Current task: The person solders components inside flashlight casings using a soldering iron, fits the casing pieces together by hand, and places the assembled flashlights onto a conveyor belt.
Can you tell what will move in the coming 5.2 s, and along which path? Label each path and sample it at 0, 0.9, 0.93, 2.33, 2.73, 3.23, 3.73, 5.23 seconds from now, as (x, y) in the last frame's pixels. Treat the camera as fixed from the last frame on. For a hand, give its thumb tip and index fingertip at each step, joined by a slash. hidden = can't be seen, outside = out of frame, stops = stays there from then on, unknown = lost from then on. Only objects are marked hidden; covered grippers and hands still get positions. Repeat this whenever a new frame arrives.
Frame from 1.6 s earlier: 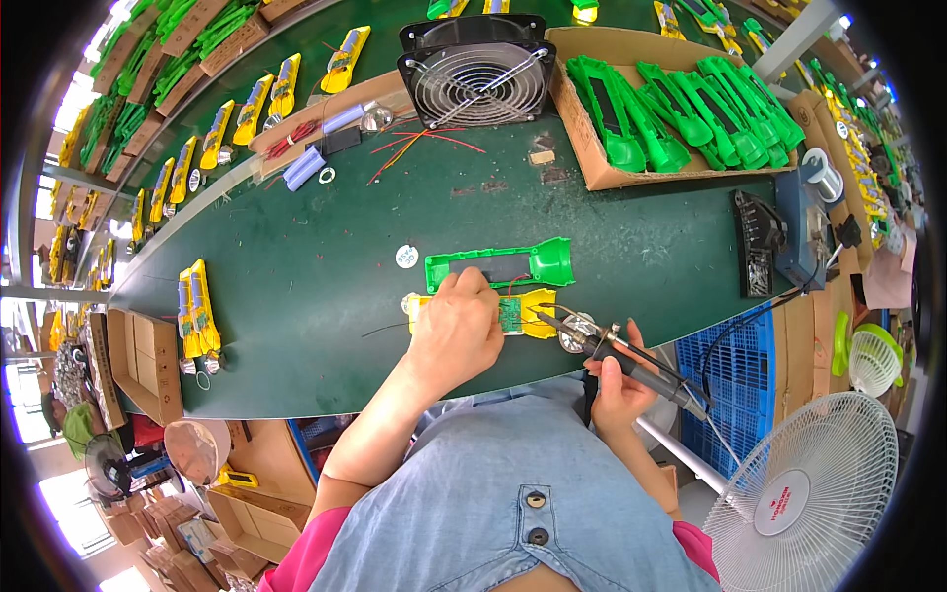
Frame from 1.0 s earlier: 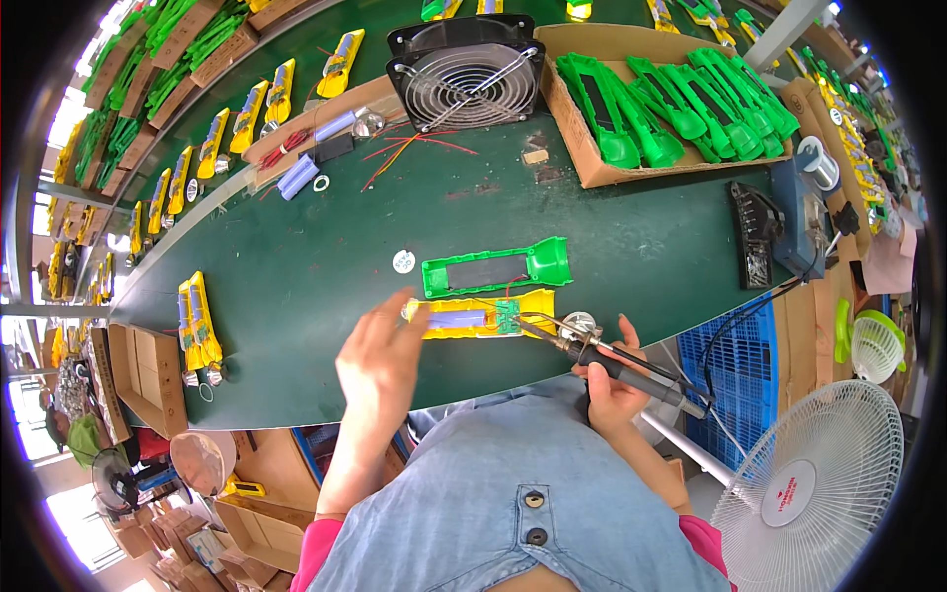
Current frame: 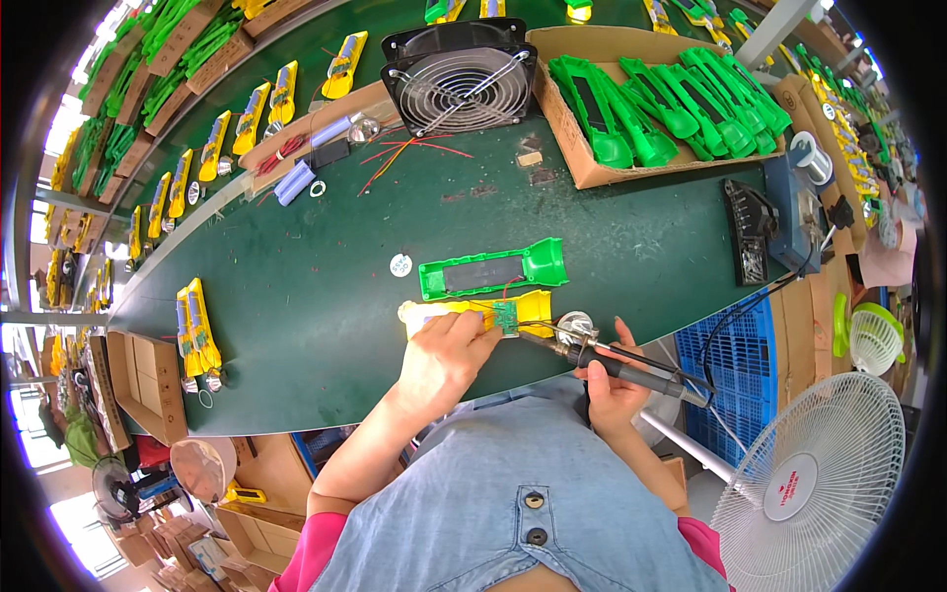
soldering iron: (614, 367) (611, 364) (611, 365) (706, 247) (665, 156) (664, 154) (666, 157) (600, 319)
green flashlight casing half: (493, 271) (493, 271) (493, 271) (484, 265) (504, 318) (324, 3) (377, 18) (377, 18)
yellow flashlight casing with battery: (478, 317) (478, 317) (478, 317) (482, 316) (507, 341) (340, 4) (390, 26) (390, 26)
yellow flashlight casing with battery: (283, 93) (283, 93) (283, 93) (283, 93) (283, 93) (283, 93) (283, 93) (457, 340)
left hand: (483, 350)/(496, 332) (483, 349)/(498, 330) (483, 349)/(498, 330) (418, 281)/(429, 257) (470, 356)/(448, 325) (325, 43)/(296, 34) (349, 41)/(326, 47) (515, 343)/(524, 334)
right hand: (591, 365)/(602, 346) (587, 363)/(600, 342) (587, 362)/(600, 342) (679, 233)/(687, 209) (642, 160)/(657, 105) (652, 165)/(659, 113) (657, 170)/(661, 114) (596, 320)/(593, 300)

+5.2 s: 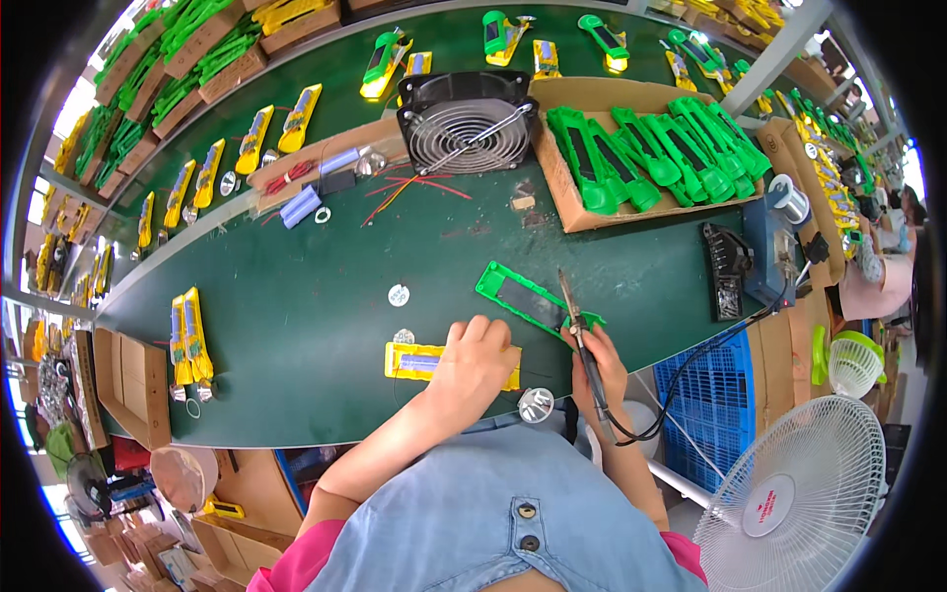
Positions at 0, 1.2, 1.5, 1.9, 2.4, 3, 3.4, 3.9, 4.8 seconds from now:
soldering iron: (583, 351) (558, 344) (564, 348) (589, 364) (588, 357) (587, 353) (568, 364) (586, 340) (544, 372)
green flashlight casing half: (536, 303) (500, 338) (502, 341) (508, 343) (507, 345) (508, 344) (472, 336) stops
left hand: (502, 371)/(511, 362) (452, 342)/(459, 336) (451, 343)/(457, 340) (453, 342)/(457, 338) (448, 340)/(455, 338) (492, 378)/(502, 363) (482, 345)/(487, 344) stops
right hand: (579, 351)/(577, 333) (550, 346)/(551, 333) (555, 350)/(555, 337) (566, 376)/(583, 345) (566, 376)/(570, 342) (564, 372)/(573, 336) (547, 369)/(557, 339) (576, 348)/(581, 331) (523, 398)/(539, 350)

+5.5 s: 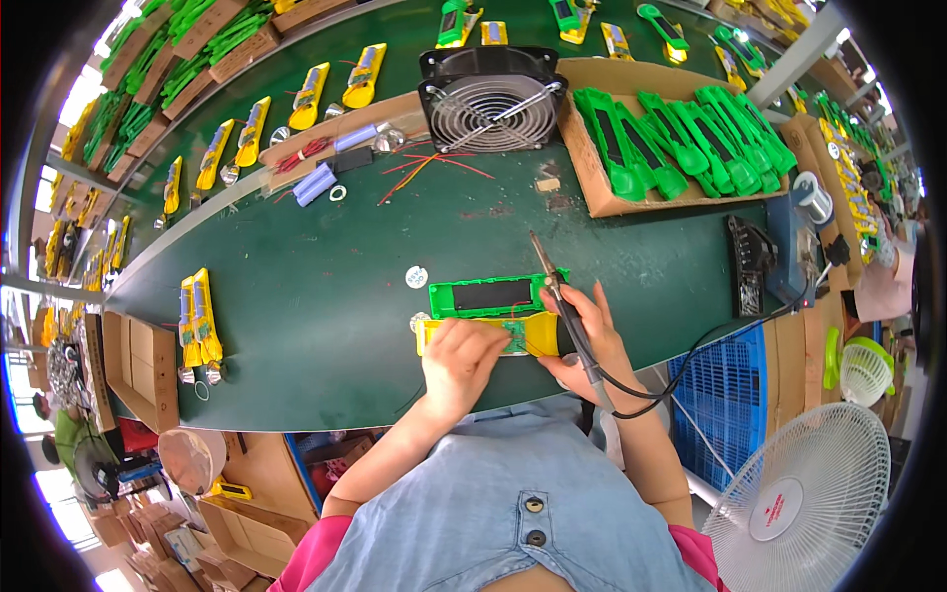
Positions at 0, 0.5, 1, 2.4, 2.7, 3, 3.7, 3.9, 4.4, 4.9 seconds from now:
soldering iron: (573, 326) (614, 390) (610, 374) (615, 385) (617, 387) (615, 386) (611, 384) (610, 385) (638, 379) (754, 261)
left hand: (504, 343)/(503, 336) (499, 348)/(497, 343) (494, 345)/(492, 344) (424, 349)/(422, 343) (493, 360)/(502, 349) (493, 358)/(503, 350) (492, 359)/(501, 350) (492, 364)/(497, 350) (491, 347)/(500, 327) (431, 328)/(430, 311)
right hand: (544, 358)/(564, 292) (592, 385)/(603, 369) (590, 372)/(602, 353) (592, 379)/(602, 361) (592, 380)/(604, 362) (593, 381)/(603, 365) (585, 382)/(596, 363) (590, 381)/(598, 362) (617, 375)/(628, 355) (740, 244)/(743, 231)

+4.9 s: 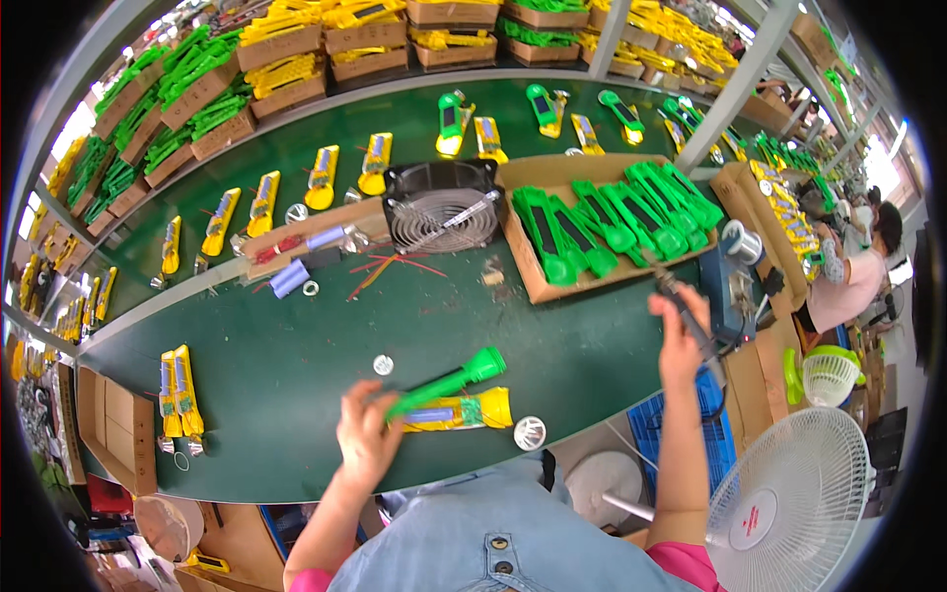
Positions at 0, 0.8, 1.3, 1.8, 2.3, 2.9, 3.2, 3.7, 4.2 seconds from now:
soldering iron: (687, 318) (705, 237) (698, 230) (636, 361) (553, 416) (532, 411) (527, 404) (526, 406) (565, 426)
green flashlight casing half: (444, 385) (294, 155) (301, 160) (315, 171) stops
yellow flashlight casing with battery: (451, 413) (310, 157) (316, 162) (328, 173) stops
green flashlight casing half: hidden (691, 193) (694, 205) (555, 329) (500, 378) (476, 404) stops
yellow flashlight casing with battery: (321, 176) (321, 176) (325, 151) (433, 423) (430, 431) (436, 436) stops
left hand: (400, 410)/(398, 394) (313, 191)/(291, 170) (322, 173)/(330, 136) (443, 441)/(451, 407) (483, 442)/(487, 434) (434, 404)/(435, 406) (432, 406)/(436, 405) (430, 408)/(434, 404) (426, 411)/(431, 406)
right hand: (671, 306)/(674, 294) (691, 237)/(699, 201) (685, 222)/(687, 193) (613, 356)/(617, 341) (548, 413)/(543, 396) (526, 417)/(532, 401) (525, 403)/(526, 393) (516, 407)/(517, 397) (540, 423)/(547, 403)

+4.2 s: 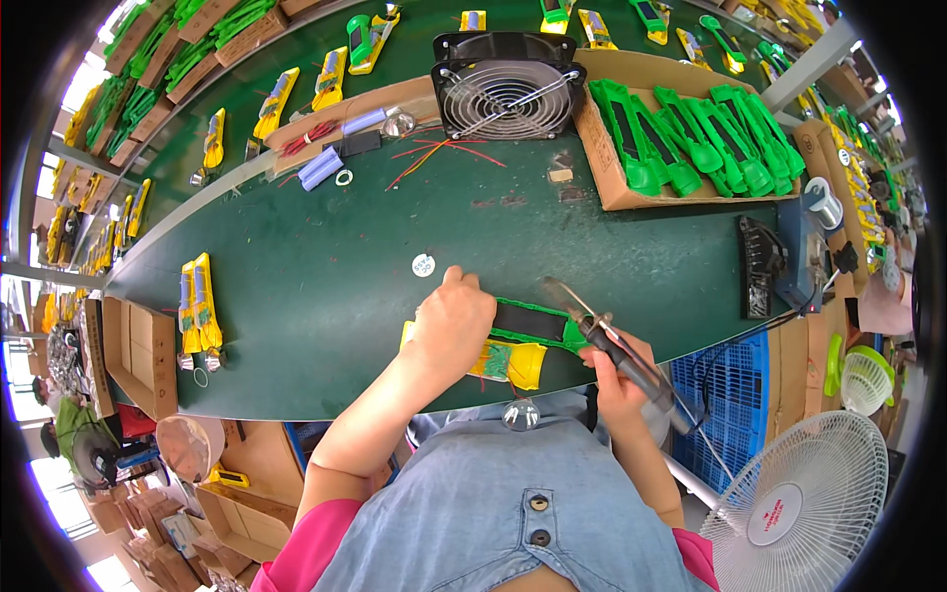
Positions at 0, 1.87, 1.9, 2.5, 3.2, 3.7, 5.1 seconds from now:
soldering iron: (621, 360) (632, 353) (636, 349) (613, 325) (541, 364) (561, 319) (618, 379)
green flashlight casing half: (525, 321) (495, 316) (492, 317) (488, 318) (482, 313) (502, 281) (501, 278)
yellow flashlight casing with battery: (476, 355) (476, 355) (476, 355) (476, 355) (476, 355) (496, 324) (489, 323)
left hand: (467, 322)/(474, 316) (506, 321)/(509, 321) (506, 322)/(508, 322) (499, 325)/(501, 323) (498, 321)/(497, 322) (495, 357)/(505, 347) (500, 338)/(498, 332)
right hand: (594, 352)/(606, 329) (599, 348)/(610, 333) (602, 346)/(614, 329) (594, 328)/(597, 315) (517, 395)/(541, 339) (535, 357)/(554, 297) (592, 372)/(605, 354)

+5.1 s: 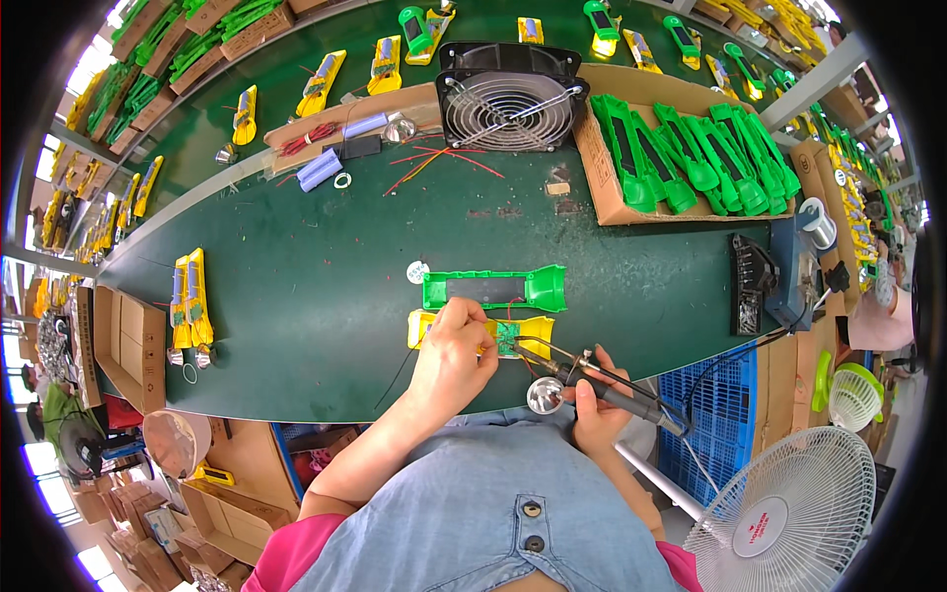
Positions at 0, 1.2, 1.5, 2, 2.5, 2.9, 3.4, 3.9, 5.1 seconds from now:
soldering iron: (607, 392) (611, 408) (615, 408) (608, 405) (606, 402) (634, 399) (699, 376) (776, 235) (716, 309)
green flashlight casing half: (494, 289) (494, 289) (494, 289) (494, 289) (494, 289) (494, 289) (480, 302) (341, 27) (326, 50)
yellow flashlight casing with battery: (481, 333) (481, 335) (480, 333) (480, 333) (480, 333) (482, 333) (479, 332) (364, 48) (343, 53)
green flashlight casing half: hidden hidden hidden hidden hidden hidden hidden (778, 158) (653, 242)
yellow flashlight casing with battery: (320, 83) (320, 83) (320, 83) (320, 83) (320, 83) (320, 83) (320, 83) (320, 83) (450, 343)
left hand: (491, 348)/(489, 343) (439, 351)/(447, 339) (483, 368)/(496, 350) (483, 372)/(497, 352) (482, 371)/(497, 352) (483, 354)/(497, 339) (424, 326)/(424, 304) (329, 93)/(304, 74) (458, 344)/(464, 318)
right hand: (581, 384)/(594, 367) (581, 396)/(593, 382) (585, 398)/(596, 381) (579, 395)/(592, 380) (580, 392)/(592, 378) (614, 387)/(625, 371) (689, 364)/(708, 347) (763, 206)/(777, 183) (694, 302)/(724, 279)

